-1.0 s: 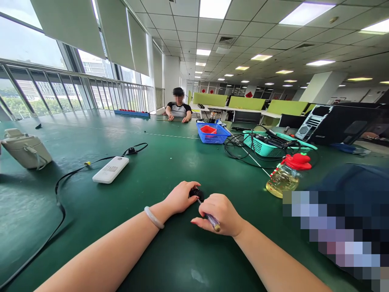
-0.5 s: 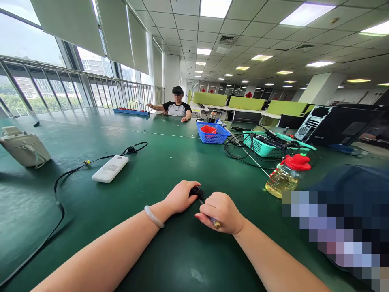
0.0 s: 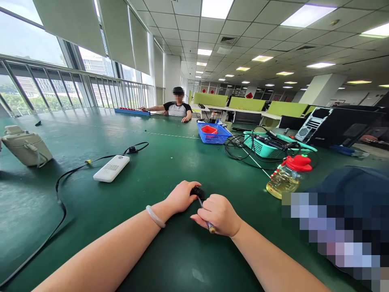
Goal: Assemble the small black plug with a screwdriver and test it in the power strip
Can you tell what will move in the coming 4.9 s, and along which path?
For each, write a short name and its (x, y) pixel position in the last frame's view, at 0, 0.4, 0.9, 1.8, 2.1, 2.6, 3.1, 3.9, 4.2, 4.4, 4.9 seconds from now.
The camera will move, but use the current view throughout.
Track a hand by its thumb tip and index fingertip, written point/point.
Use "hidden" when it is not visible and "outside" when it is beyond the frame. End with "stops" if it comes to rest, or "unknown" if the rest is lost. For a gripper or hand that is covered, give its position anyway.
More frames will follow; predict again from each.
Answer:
screwdriver with clear handle: (207, 220) (208, 217) (215, 212) (225, 190) (225, 189) (225, 189) (223, 190) (225, 185) (222, 186) (221, 186) (224, 187)
small black plug insert with prongs: hidden hidden hidden (199, 185) (199, 186) (200, 186) (200, 185) (207, 180) stops
right hand: (192, 215)/(205, 218) (196, 210)/(207, 216) (204, 205)/(211, 214) (222, 178)/(219, 193) (223, 176)/(220, 191) (222, 178)/(219, 192) (218, 181)/(215, 194) (224, 178)/(220, 186) (219, 179)/(218, 188) (219, 180)/(217, 187) (222, 179)/(221, 190)

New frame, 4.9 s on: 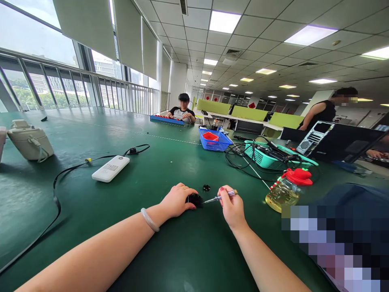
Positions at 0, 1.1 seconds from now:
screwdriver with clear handle: (222, 196) (208, 210)
right hand: (221, 188)/(220, 199) (205, 207)/(203, 213)

